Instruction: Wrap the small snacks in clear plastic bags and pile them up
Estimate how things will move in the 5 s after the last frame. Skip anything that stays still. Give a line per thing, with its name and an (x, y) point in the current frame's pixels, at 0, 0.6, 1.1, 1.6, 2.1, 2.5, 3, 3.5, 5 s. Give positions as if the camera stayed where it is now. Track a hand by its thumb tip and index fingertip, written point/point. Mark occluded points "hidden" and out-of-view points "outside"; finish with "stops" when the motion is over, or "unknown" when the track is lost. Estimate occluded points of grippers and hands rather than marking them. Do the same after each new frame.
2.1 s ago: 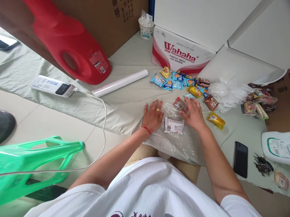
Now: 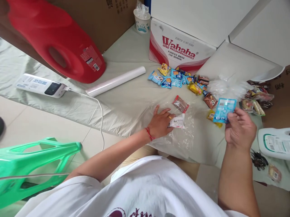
white snack packet: (177, 121) (165, 121) (160, 109) (175, 123) (174, 127) (172, 124) (168, 120) (167, 121) (170, 121)
light blue snack packet: (224, 110) (195, 145) (178, 125) (170, 128) hidden hidden hidden hidden hidden
left hand: (172, 127)/(176, 117) (163, 127)/(165, 115) (159, 117)/(158, 104) (169, 128)/(174, 118) (169, 131)/(174, 127) (169, 128)/(172, 124) (165, 130)/(164, 131) (153, 122)/(155, 111) (163, 128)/(169, 127)
right hand: (228, 114)/(231, 110) (193, 139)/(191, 143) (175, 119)/(174, 122) (188, 117)/(187, 117) (175, 104)/(176, 96) (177, 103)/(175, 103) (174, 131)/(164, 127) (175, 132)/(164, 129) (178, 129)/(174, 128)

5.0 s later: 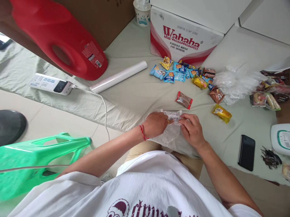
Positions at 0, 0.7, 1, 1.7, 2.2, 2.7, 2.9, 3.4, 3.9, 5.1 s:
white snack packet: (173, 116) (168, 117) (168, 116) (168, 116) (165, 115) (170, 118) (171, 117) (171, 117) (171, 117) (172, 115)
clear plastic wrap sheet: (172, 124) (168, 122) (166, 117) (166, 115) (163, 114) (172, 119) (175, 119) (178, 120) (179, 121) (173, 115)
left hand: (166, 123)/(171, 123) (164, 137)/(168, 129) (161, 123)/(162, 125) (162, 117)/(157, 112) (158, 110)/(152, 109) (170, 124)/(171, 119) (170, 123)/(171, 118) (169, 123)/(171, 118) (170, 123)/(172, 118) (175, 118)/(170, 112)
right hand: (181, 124)/(176, 123) (173, 114)/(172, 115) (174, 114)/(172, 115) (173, 113)/(172, 112) (172, 115)/(164, 113) (178, 109)/(174, 108) (187, 109)/(185, 106) (194, 112)/(193, 113) (197, 120)/(197, 122) (176, 118)/(177, 120)

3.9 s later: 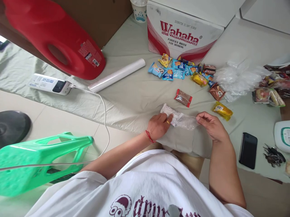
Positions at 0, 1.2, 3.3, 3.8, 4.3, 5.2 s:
clear plastic wrap sheet: (179, 119) (172, 113) hidden hidden (277, 104) (277, 104)
left hand: (169, 121)/(172, 116) (174, 117)/(169, 110) (198, 110)/(200, 110) (196, 109)/(200, 107) (193, 110)/(194, 107) (200, 108)/(194, 108)
right hand: (196, 117)/(196, 120) (175, 116)/(176, 118) unknown

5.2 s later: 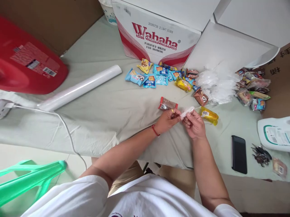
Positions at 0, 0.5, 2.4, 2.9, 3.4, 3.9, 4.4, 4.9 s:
clear plastic wrap sheet: (187, 113) (182, 112) (182, 112) (180, 118) (188, 118) (179, 115) (179, 115) (174, 131)
left hand: (186, 119)/(180, 117) (184, 114)/(178, 115) (175, 106)/(171, 110) (179, 112)/(175, 113) (166, 97)/(162, 101) (167, 100)/(163, 102) (171, 111)/(166, 112) (157, 113)/(156, 119)
right hand: (186, 114)/(187, 116) (182, 117)/(183, 114) (198, 110)/(199, 110) (188, 106)/(189, 109) (196, 140)/(197, 141) (190, 129)/(194, 126) (183, 130)/(184, 130) (198, 141)/(198, 140)

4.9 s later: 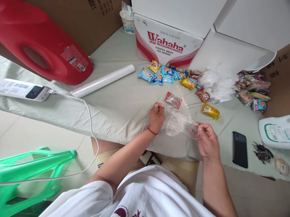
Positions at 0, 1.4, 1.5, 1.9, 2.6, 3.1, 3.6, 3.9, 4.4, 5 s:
clear plastic wrap sheet: (178, 119) (165, 127) (165, 127) (166, 126) (166, 129) stops
red-edged brown snack packet: (173, 101) (173, 101) (173, 101) (173, 101) (173, 100) (178, 97) (184, 94) (184, 94) (186, 94) (187, 93)
light blue snack packet: (168, 78) (168, 78) (168, 78) (168, 78) (168, 78) (168, 78) (179, 81) (165, 118) (159, 127) (159, 127)
left hand: (163, 104)/(162, 109) (133, 112)/(129, 106) (134, 109)/(133, 104) (153, 116)/(155, 106) (153, 119)/(153, 105) (153, 119)/(153, 106) unknown
right hand: (199, 127)/(200, 128) (193, 143)/(186, 145) (196, 139)/(188, 142) (177, 153)/(172, 141) (173, 102)/(177, 99) (172, 78)/(177, 78) (183, 85)/(190, 90) (172, 118)/(176, 121) (189, 100)/(190, 98) (184, 98)/(187, 91)

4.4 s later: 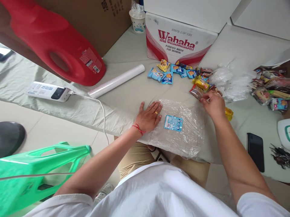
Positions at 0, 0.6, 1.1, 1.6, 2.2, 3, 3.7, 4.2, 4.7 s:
clear plastic wrap sheet: (179, 128) (179, 128) (179, 128) (179, 128) (177, 118) (176, 116) (184, 121) (180, 120) (177, 123)
red-edged brown snack packet: (198, 93) (199, 93) (173, 123) (174, 123) (174, 123) (174, 123) (177, 124) (175, 122) (170, 122)
right hand: (200, 99)/(201, 98) (196, 98)/(198, 90) (171, 129)/(171, 117) (177, 152)/(177, 133) (184, 116)/(182, 119) (181, 114)/(181, 115) (199, 104)/(199, 103) (177, 105)/(179, 105) (177, 126)/(175, 129)

